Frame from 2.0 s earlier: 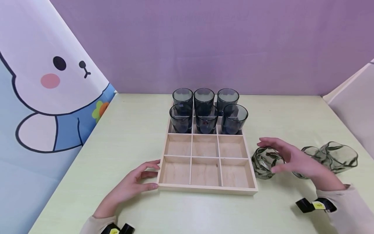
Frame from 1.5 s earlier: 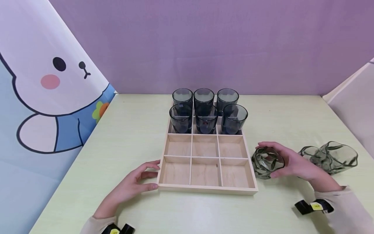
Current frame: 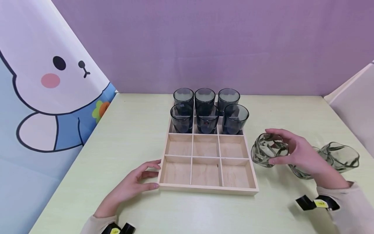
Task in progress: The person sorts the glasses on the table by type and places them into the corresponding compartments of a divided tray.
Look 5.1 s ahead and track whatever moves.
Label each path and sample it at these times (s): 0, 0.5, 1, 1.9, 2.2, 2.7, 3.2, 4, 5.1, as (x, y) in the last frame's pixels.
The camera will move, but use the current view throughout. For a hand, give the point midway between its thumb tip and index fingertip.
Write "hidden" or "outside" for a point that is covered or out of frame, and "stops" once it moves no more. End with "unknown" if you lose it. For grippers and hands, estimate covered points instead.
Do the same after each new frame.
faceted smoky-green glass: (269, 150) (264, 141) (248, 142) (218, 145) (208, 144) (193, 143) (185, 141) (180, 139) (179, 143)
right hand: (266, 146) (261, 136) (244, 136) (212, 140) (202, 139) (188, 139) (180, 137) (174, 135) (176, 142)

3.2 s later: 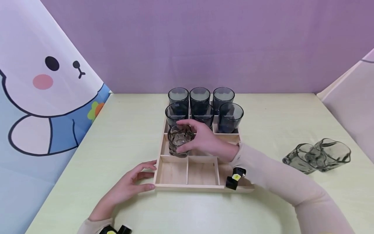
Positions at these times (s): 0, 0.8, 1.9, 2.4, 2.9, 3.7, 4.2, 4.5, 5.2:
right hand: (175, 137) (169, 134) (172, 142) (176, 141) (189, 139) (233, 130) (266, 131) (287, 135) (308, 147)

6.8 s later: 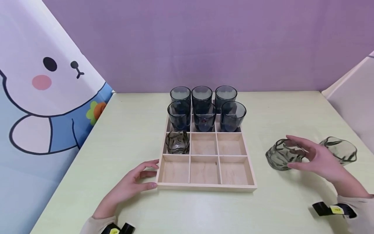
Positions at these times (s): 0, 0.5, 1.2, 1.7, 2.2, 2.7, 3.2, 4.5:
faceted smoky-green glass: (285, 155) (287, 149) (274, 143) (256, 143) (241, 142) (226, 142) (215, 141) (205, 142)
right hand: (287, 151) (291, 145) (278, 139) (259, 139) (244, 138) (227, 138) (216, 136) (203, 140)

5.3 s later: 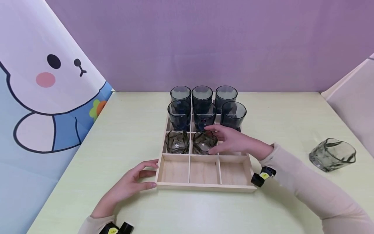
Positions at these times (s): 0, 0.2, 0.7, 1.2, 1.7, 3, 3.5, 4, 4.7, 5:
faceted smoky-green glass: (333, 155) (333, 155) (333, 155) (333, 155) (333, 155) (333, 155) (333, 155) (327, 154) (320, 153) (308, 147)
right hand: (206, 139) (208, 138) (224, 136) (244, 136) (266, 137) (347, 139) (349, 148) unknown

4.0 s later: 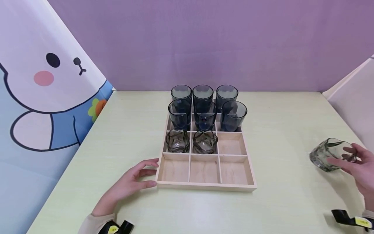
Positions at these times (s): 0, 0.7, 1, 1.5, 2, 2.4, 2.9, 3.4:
faceted smoky-green glass: (329, 153) (321, 152) (310, 146) (290, 141) (276, 137) (265, 137) (250, 137) (239, 137)

